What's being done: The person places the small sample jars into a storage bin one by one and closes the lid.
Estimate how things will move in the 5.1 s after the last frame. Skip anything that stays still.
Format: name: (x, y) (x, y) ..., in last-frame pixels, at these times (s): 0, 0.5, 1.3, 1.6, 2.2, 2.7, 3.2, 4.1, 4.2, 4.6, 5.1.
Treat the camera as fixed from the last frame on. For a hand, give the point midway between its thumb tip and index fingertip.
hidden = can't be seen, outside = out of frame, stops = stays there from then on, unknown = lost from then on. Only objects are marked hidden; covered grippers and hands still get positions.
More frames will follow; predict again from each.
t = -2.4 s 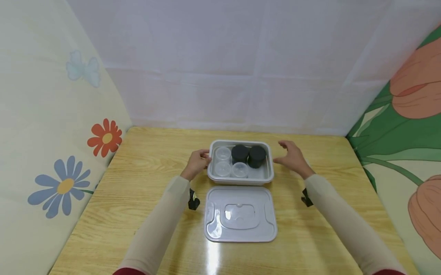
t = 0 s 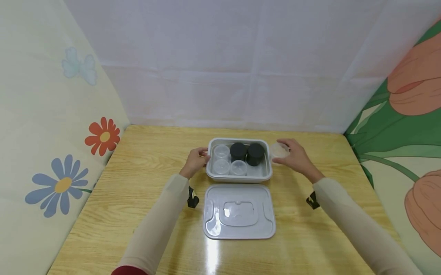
small clear plastic jar: (279, 152) (265, 157) (258, 165) stops
left hand: (201, 153) (202, 153) (201, 153) (202, 153) (202, 153) (203, 153) (196, 152) (184, 182) (186, 188) (192, 196) (197, 199)
right hand: (268, 150) (254, 154) (247, 164) (247, 164) (247, 164) (248, 163) (255, 159) (271, 182) (270, 189) (265, 199) (263, 202)

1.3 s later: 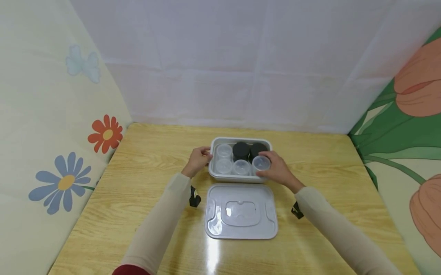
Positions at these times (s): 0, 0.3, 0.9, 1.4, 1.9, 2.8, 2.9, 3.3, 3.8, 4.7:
left hand: (204, 152) (204, 152) (204, 152) (205, 153) (198, 151) (186, 181) (188, 187) (194, 195) (199, 198) (195, 196)
right hand: (250, 164) (250, 164) (250, 164) (250, 163) (258, 159) (274, 182) (273, 189) (268, 199) (265, 202) (274, 203)

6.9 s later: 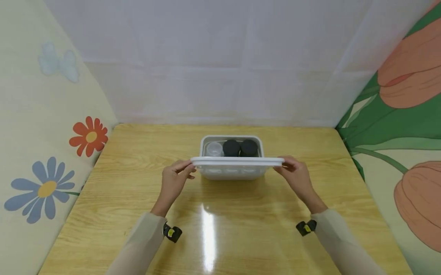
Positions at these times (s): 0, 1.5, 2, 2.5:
white rectangular bin lid: (237, 161) (233, 150) (232, 153) (232, 154)
left hand: (187, 163) (192, 151) (192, 154) (192, 155)
right hand: (266, 162) (256, 149) (254, 152) (255, 153)

